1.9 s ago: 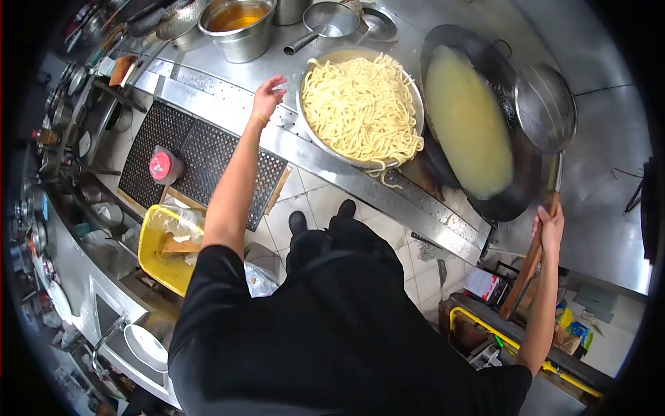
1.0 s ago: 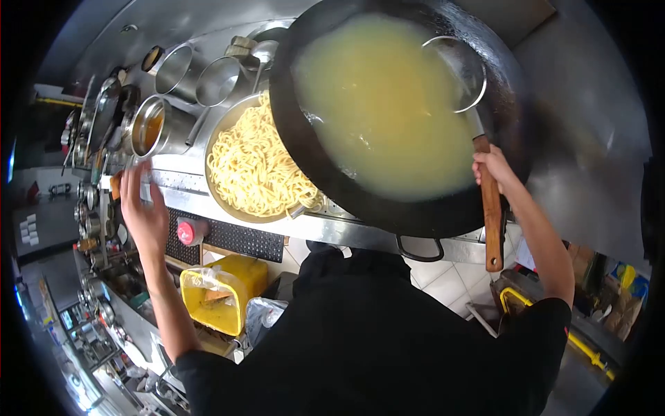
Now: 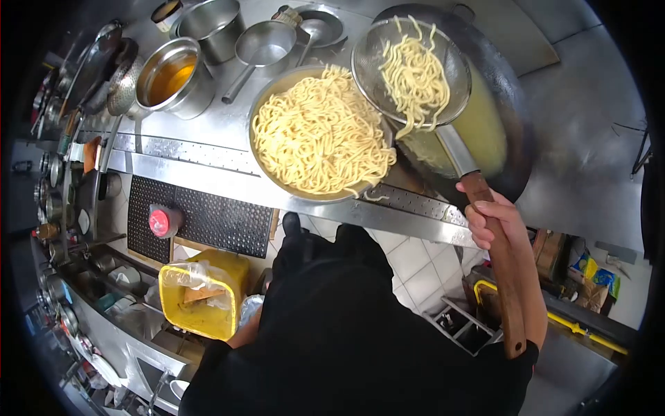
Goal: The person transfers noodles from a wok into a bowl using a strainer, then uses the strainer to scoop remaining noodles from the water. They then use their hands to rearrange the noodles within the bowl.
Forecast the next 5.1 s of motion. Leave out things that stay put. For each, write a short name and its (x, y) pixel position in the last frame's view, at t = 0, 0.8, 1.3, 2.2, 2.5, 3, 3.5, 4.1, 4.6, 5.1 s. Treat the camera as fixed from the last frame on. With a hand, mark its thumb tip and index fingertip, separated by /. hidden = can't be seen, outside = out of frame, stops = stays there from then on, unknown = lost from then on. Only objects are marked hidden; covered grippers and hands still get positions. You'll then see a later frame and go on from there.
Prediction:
wire mesh strainer with wooden handle: (451, 144) (528, 150) (502, 190) (429, 185) (429, 186) (475, 211) (523, 180) (541, 150) (491, 161) (451, 196)
left hand: (281, 280)/(282, 280) (259, 268)/(262, 268) (257, 265)/(261, 265) (265, 261)/(270, 260) (252, 262)/(256, 261) (246, 233)/(250, 232) (252, 269)/(255, 271) (343, 265)/(345, 259) (313, 286)/(314, 280) (258, 248)/(261, 245)
right hand: (480, 201)/(462, 186) (513, 205)/(523, 189) (509, 207)/(507, 208) (433, 243)/(436, 219) (425, 244)/(434, 216) (456, 273)/(463, 254) (515, 226)/(513, 210) (538, 169)/(539, 163) (495, 177)/(493, 175) (480, 258)/(464, 234)

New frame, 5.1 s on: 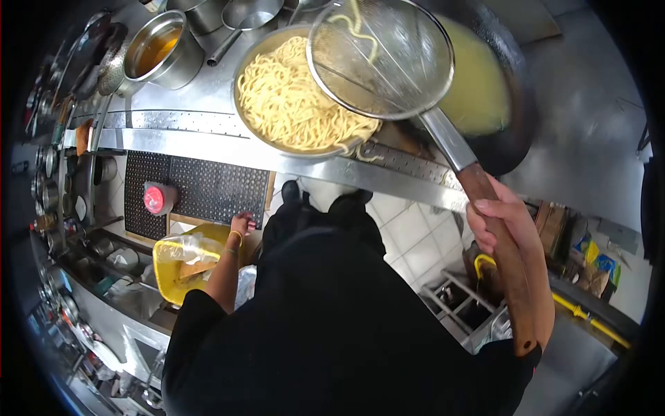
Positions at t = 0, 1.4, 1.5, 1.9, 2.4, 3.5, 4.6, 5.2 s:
wire mesh strainer with wooden handle: (444, 133) (468, 60) (465, 53) (481, 72) (453, 83) (475, 114) (438, 90) (522, 142)
small clump of yellow noodles: hidden hidden hidden (441, 16) (369, 20) hidden hidden hidden
left hand: (249, 214)/(252, 212) (241, 241)/(242, 240) (243, 235)/(244, 233) (262, 240)/(263, 238) (251, 198)/(254, 196) (330, 223)/(334, 219) (283, 208)/(287, 210) (327, 221)/(326, 219)
right hand: (482, 203)/(462, 179) (459, 61)/(460, 67) (460, 55)/(460, 62) (497, 99)/(488, 97) (476, 151)/(470, 124) (485, 139)/(483, 138) (448, 178)/(464, 140) (527, 161)/(526, 160)

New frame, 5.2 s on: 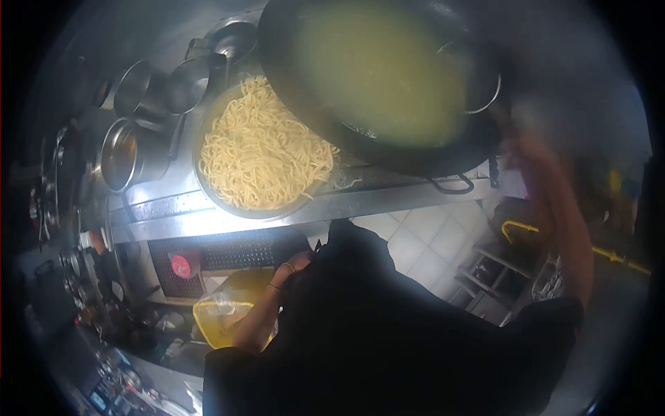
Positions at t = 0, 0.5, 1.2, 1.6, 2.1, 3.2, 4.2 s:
wire mesh strainer with wooden handle: (497, 116) (409, 131) (380, 119) (527, 80) (432, 78) (365, 117) (360, 114)
left hand: (321, 261)/(322, 257) (328, 256)/(329, 252) (303, 251)/(305, 250) (306, 251)/(309, 250) (303, 245)/(306, 242) (220, 241)/(224, 242) (165, 378)/(172, 377)
right hand: (507, 137)/(507, 135) (449, 157)/(434, 154) (436, 207)/(433, 162) (526, 106)/(527, 98) (421, 87)/(423, 89) (352, 246)/(388, 205) (397, 150)/(385, 140)

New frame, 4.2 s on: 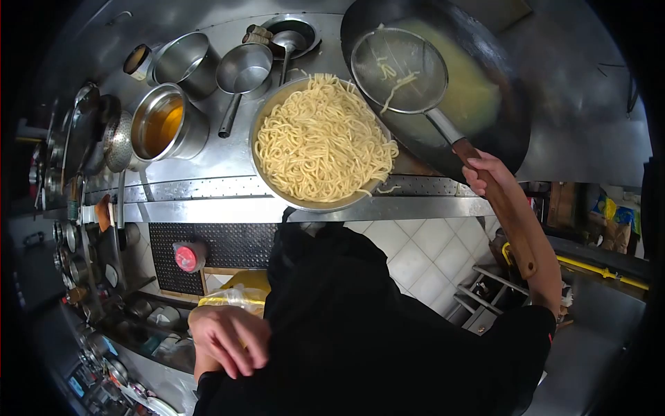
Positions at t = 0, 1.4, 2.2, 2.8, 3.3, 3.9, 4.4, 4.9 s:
wire mesh strainer with wooden handle: (443, 125) (473, 97) (530, 130) (445, 130) (529, 129) (460, 151) (422, 121) (408, 180)
left hand: (231, 375)/(248, 373) (266, 374)/(274, 370) (284, 368)/(303, 368) (267, 365)/(289, 366) (232, 345)/(244, 341) (220, 331)/(243, 328) (155, 302)/(170, 304) (256, 162)/(259, 164)
right hand: (471, 156)/(457, 148) (466, 101)/(468, 110) (529, 147)/(531, 146) (465, 149)/(460, 152) (535, 154)/(531, 151) (481, 163)/(475, 165) (435, 171)/(428, 161) (391, 264)/(414, 231)

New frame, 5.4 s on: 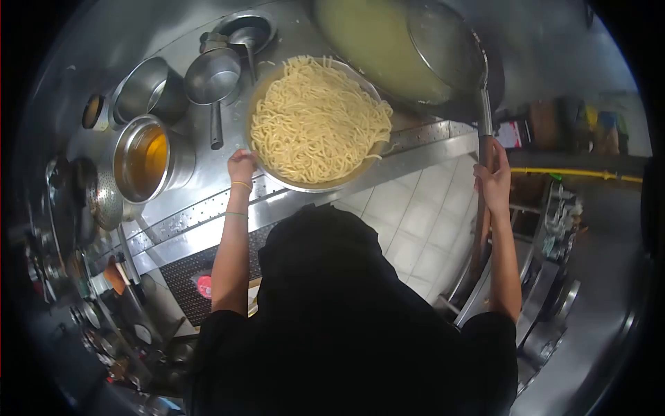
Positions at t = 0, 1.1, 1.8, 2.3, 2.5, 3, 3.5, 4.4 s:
wire mesh strainer with wooden handle: (484, 109) (383, 213) (367, 276) (395, 297) (399, 311) (435, 282) (429, 257) (433, 268)
left hand: (254, 149)/(251, 152) (220, 217)/(224, 218) (246, 231)/(249, 232) (348, 218)/(349, 191) (374, 197)/(367, 174) (351, 159)/(349, 159) (304, 165)/(305, 159) (385, 148)/(391, 141)
right hand: (479, 166)/(489, 139) (360, 236)/(376, 222) (351, 308)/(355, 292) (366, 324)/(380, 310) (372, 333)/(383, 321) (417, 304)/(424, 293) (417, 288)/(422, 270) (416, 297)/(424, 284)

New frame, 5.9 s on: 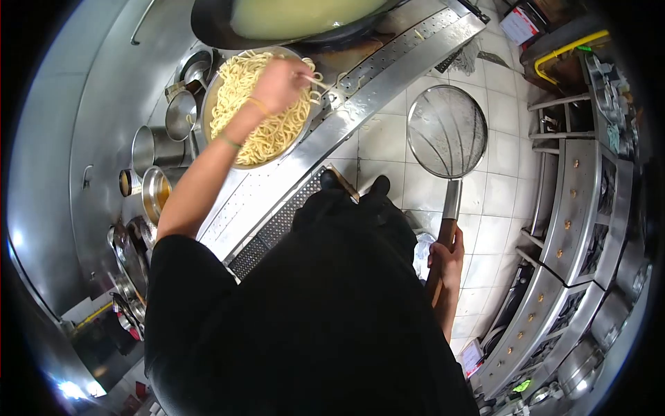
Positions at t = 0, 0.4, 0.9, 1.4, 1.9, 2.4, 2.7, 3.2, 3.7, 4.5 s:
wire mesh strainer with wooden handle: (453, 196) (426, 169) (348, 181) (247, 115) (131, 145) (131, 157) (134, 154) (135, 172) (126, 182) (144, 160)
left hand: (305, 77)/(310, 74) (185, 100)/(186, 89) (206, 74)/(207, 73) (203, 183)/(220, 163) (164, 193)/(163, 192) (164, 201)/(163, 200) (166, 206)/(163, 205) (167, 215)/(164, 215) (165, 224)/(163, 223) (185, 243)/(181, 240)
right hand: (436, 243)/(447, 221) (419, 221)/(428, 196) (323, 248)/(348, 224) (244, 187)/(247, 148) (172, 90)/(180, 80) (199, 110)/(201, 107) (197, 139)/(200, 136) (190, 118)/(200, 99) (187, 117)/(172, 108) (191, 101)/(202, 81)

